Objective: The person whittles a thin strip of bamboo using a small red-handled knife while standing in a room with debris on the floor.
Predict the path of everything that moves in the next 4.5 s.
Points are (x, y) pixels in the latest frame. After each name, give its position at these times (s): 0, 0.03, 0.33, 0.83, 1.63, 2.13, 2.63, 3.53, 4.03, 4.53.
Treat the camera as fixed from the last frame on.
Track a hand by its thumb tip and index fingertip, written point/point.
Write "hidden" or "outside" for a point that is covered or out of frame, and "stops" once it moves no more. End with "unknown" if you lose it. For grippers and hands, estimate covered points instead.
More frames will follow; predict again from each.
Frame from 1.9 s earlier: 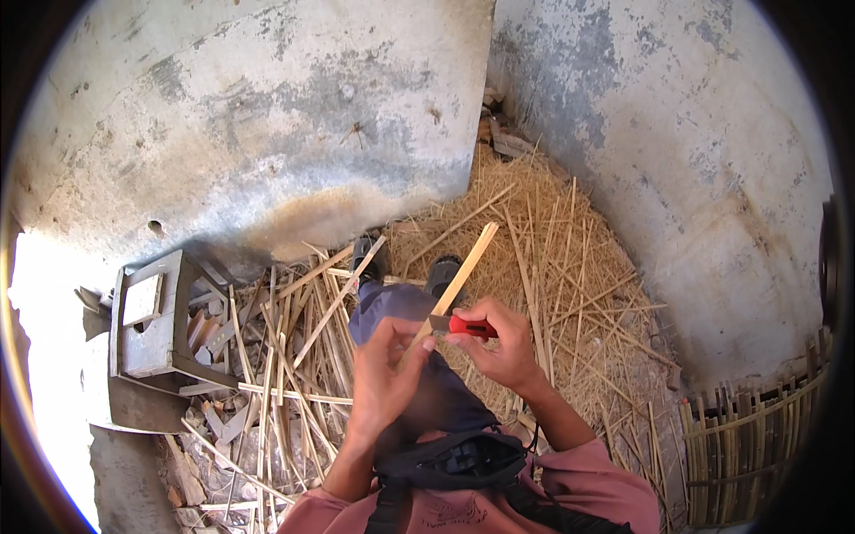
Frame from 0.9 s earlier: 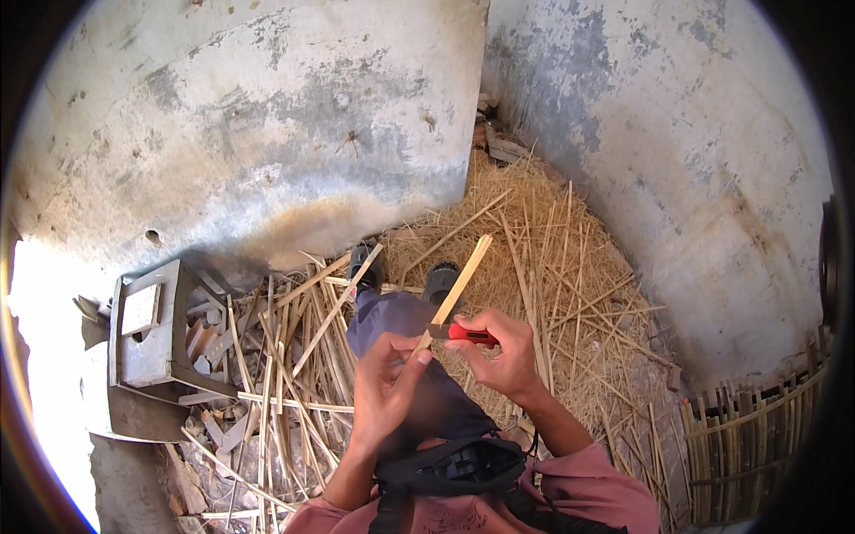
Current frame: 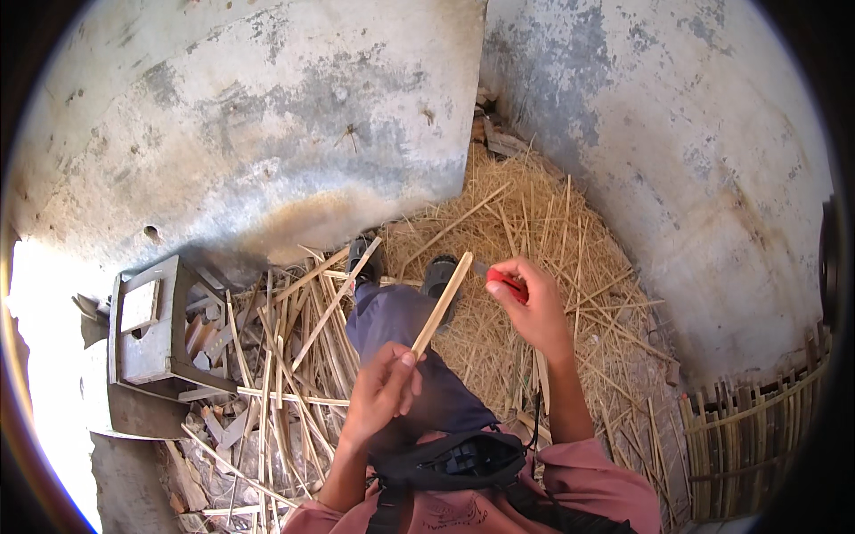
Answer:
thin bamboo strip: (418, 347) (419, 348) (415, 342) (422, 344) (392, 323) (354, 199) (348, 171) (510, 191) (514, 190) (497, 197)
red-handled utility knife: (505, 280) (500, 283) (499, 293) (496, 291) (518, 300) (491, 323) (509, 313) (513, 295) (481, 305) (464, 321)
left hand: (408, 355)/(419, 359) (408, 354)/(419, 359) (408, 351)/(416, 355) (412, 350)/(422, 357) (393, 329)/(385, 314) (399, 294)/(354, 259) (423, 317)/(426, 295) (434, 331)/(445, 329) (433, 338)/(445, 342) (423, 348)/(437, 355)
right hand: (491, 285)/(498, 270) (488, 289)/(495, 273) (484, 299)/(493, 280) (479, 297)/(486, 273) (489, 294)/(484, 295) (463, 321)/(455, 318) (476, 309)/(471, 299) (477, 298)/(481, 260) (463, 318)/(466, 293) (449, 336)/(454, 306)

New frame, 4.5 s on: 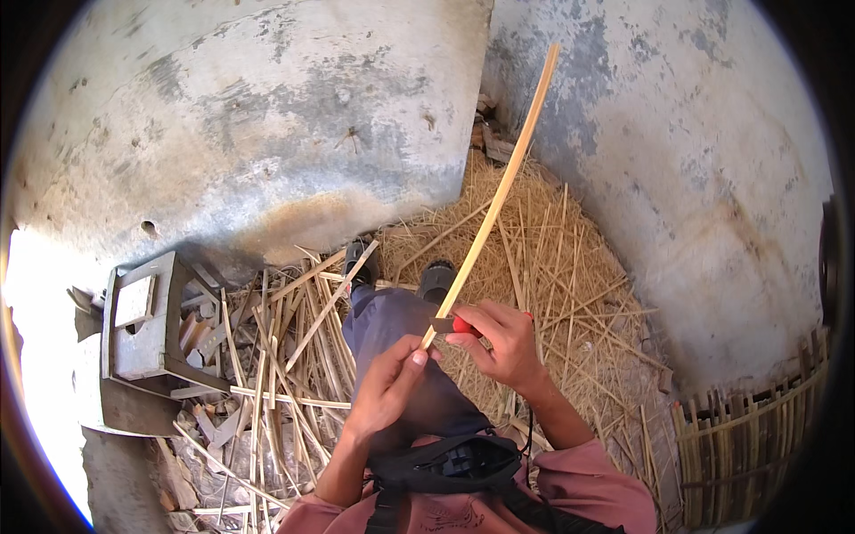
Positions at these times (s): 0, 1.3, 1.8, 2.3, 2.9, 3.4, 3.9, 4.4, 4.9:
thin bamboo strip: (498, 203) (460, 280) (440, 274) (441, 279) (457, 274) (461, 273) (470, 285) (452, 257) (467, 214)
red-handled utility knife: (464, 324) (521, 213) (540, 234) (516, 257) (512, 258) (520, 281) (519, 279) (509, 274) (466, 298)
left hand: (422, 350)/(435, 357) (390, 405)/(396, 412) (373, 399)/(374, 403) (376, 394)/(374, 399) (385, 397)/(389, 402) (389, 395)/(394, 399) (393, 394)/(380, 378) (381, 381)/(380, 382) (413, 362)/(410, 344)
right hand: (448, 339)/(453, 309) (512, 214)/(512, 210) (528, 227)/(524, 225) (486, 262)/(479, 252) (480, 262)/(486, 235) (502, 260)/(488, 252) (489, 260)/(485, 249) (489, 263)/(485, 242) (465, 304)/(458, 295)

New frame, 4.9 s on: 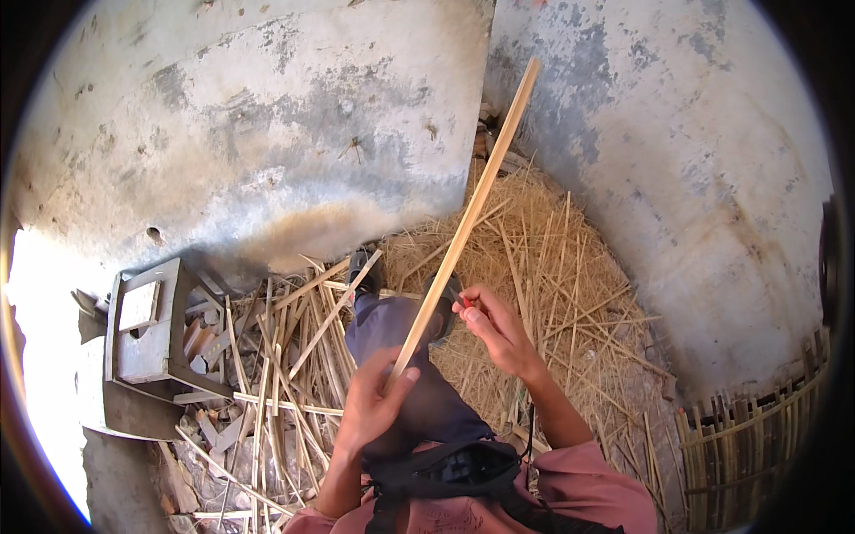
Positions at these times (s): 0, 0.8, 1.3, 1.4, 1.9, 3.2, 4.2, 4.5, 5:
thin bamboo strip: (468, 224) (448, 211) (453, 199) (451, 199) (448, 196) (460, 211) (455, 269) (453, 283) (448, 287)
red-handled utility knife: (466, 307) (440, 344) (436, 352) (437, 349) (438, 349) (448, 333) (489, 243) (499, 226) (499, 215)
left hand: (414, 370)/(412, 353) (437, 362)/(409, 324) (440, 365)/(421, 321) (439, 364)/(421, 321) (437, 363)/(418, 323) (424, 365)/(412, 335) (415, 405)/(407, 381) (412, 414)/(403, 393) (406, 422)/(396, 399)
right hand: (465, 313)/(459, 304) (433, 355)/(431, 335) (427, 364)/(428, 343) (427, 364)/(429, 342) (428, 360)/(430, 338) (434, 343)/(442, 325) (481, 243)/(486, 237) (489, 226)/(494, 223) (491, 215)/(494, 211)

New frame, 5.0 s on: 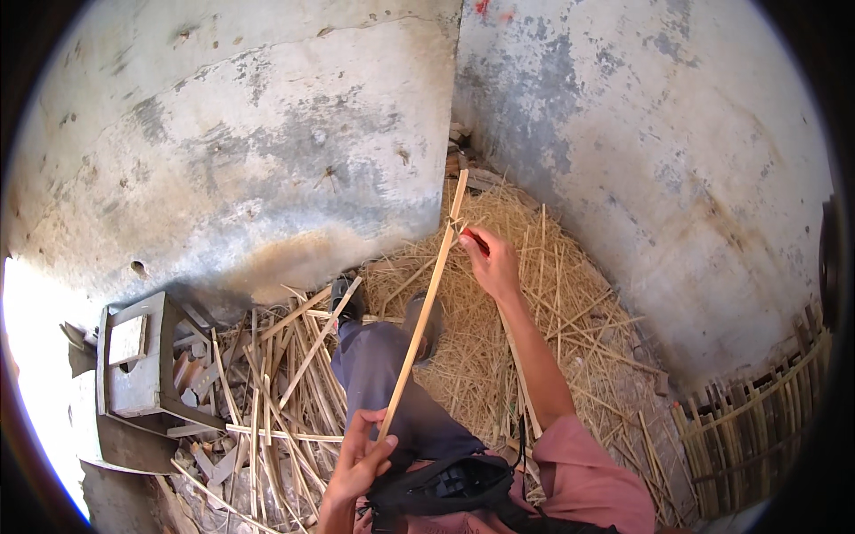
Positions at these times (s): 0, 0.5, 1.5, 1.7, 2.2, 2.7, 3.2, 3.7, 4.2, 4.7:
thin bamboo strip: (426, 310) (434, 329) (432, 327) (409, 319) (428, 324) (414, 331) (405, 344) (332, 316) (426, 272) (454, 267)
red-handled utility knife: (472, 236) (493, 223) (495, 265) (470, 275) (504, 227) (501, 232) (501, 247) (567, 236) (487, 266) (509, 255)
left hand: (396, 442)/(385, 421) (395, 457)/(384, 435) (384, 445)/(375, 422) (376, 435)/(367, 414) (376, 439)/(370, 419) (346, 433)/(339, 420) (323, 437)/(318, 427) (294, 444)/(283, 428) (375, 406)/(366, 383) (381, 396)/(391, 396)
right hand: (464, 236)/(467, 232) (485, 221)/(488, 218) (485, 229)/(477, 231) (458, 256)/(461, 249) (487, 221)/(492, 210) (493, 238)/(492, 237) (497, 247)/(492, 248) (559, 232)/(560, 215) (463, 242)/(454, 229) (482, 233)/(478, 221)

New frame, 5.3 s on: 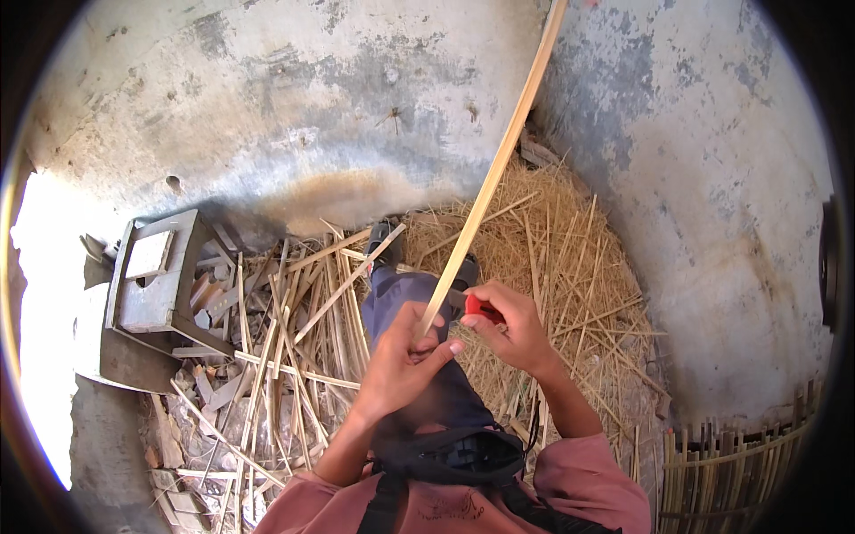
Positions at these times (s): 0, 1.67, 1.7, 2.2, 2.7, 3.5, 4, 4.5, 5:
thin bamboo strip: (497, 171) (507, 154) (505, 154) (512, 184) (494, 209) (469, 242) (435, 290) (439, 265) (466, 278)
red-handled utility knife: (477, 307) (462, 312) (461, 310) (494, 279) (516, 232) (532, 194) (633, 205) (568, 260) (561, 221)
left hand: (457, 344)/(437, 325) (455, 324)/(432, 327) (454, 323)/(431, 328) (421, 324)/(420, 342) (403, 350)/(404, 371) (380, 379)/(381, 393) (347, 407)/(348, 421) (346, 365)/(344, 374) (362, 370)/(359, 381)
right hand: (463, 320)/(469, 298) (453, 324)/(455, 295) (453, 323)/(455, 295) (476, 291)/(481, 267) (505, 236)/(510, 221) (517, 196)/(522, 184) (617, 194)/(617, 197) (559, 255)/(557, 253) (548, 212)/(553, 197)

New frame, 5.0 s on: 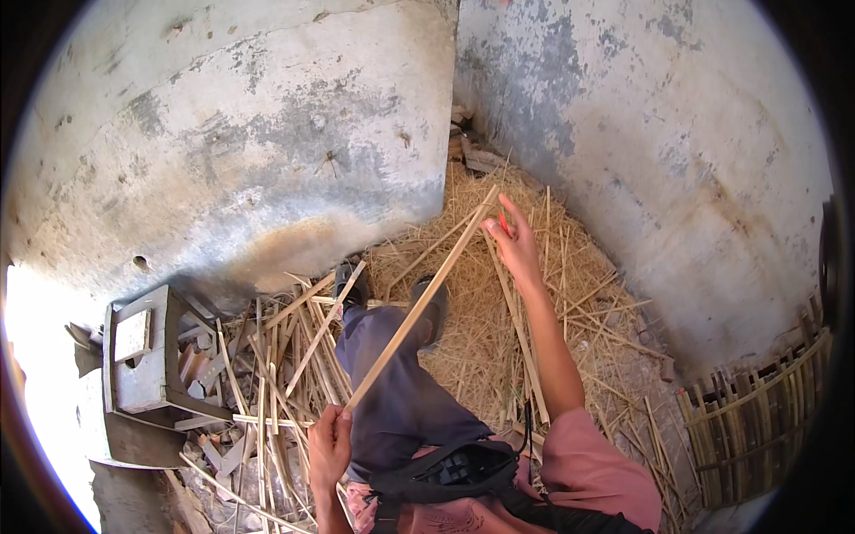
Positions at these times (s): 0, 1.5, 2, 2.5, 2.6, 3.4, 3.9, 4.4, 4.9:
thin bamboo strip: (423, 303) (451, 279) (448, 284) (422, 255) (429, 259) (466, 268) (466, 272) (460, 248) (409, 208)
red-handled utility knife: (506, 226) (516, 244) (517, 250) (554, 243) (543, 236) (520, 245) (520, 247) (502, 248) (423, 328)
left hand: (344, 410)/(346, 421) (365, 408)/(368, 417) (359, 407)/(361, 406) (361, 398)/(366, 396) (365, 397)/(371, 397) (394, 405)/(394, 384) (388, 404)/(378, 376) (391, 381)/(397, 376) (400, 365)/(395, 360)
right hand: (491, 220)/(495, 204) (491, 225)/(485, 215) (491, 233)/(484, 220) (526, 223)/(526, 200) (516, 227)/(508, 209) (495, 222)/(490, 212) (495, 224)/(489, 217) (475, 234)/(468, 219) (416, 342)/(420, 326)

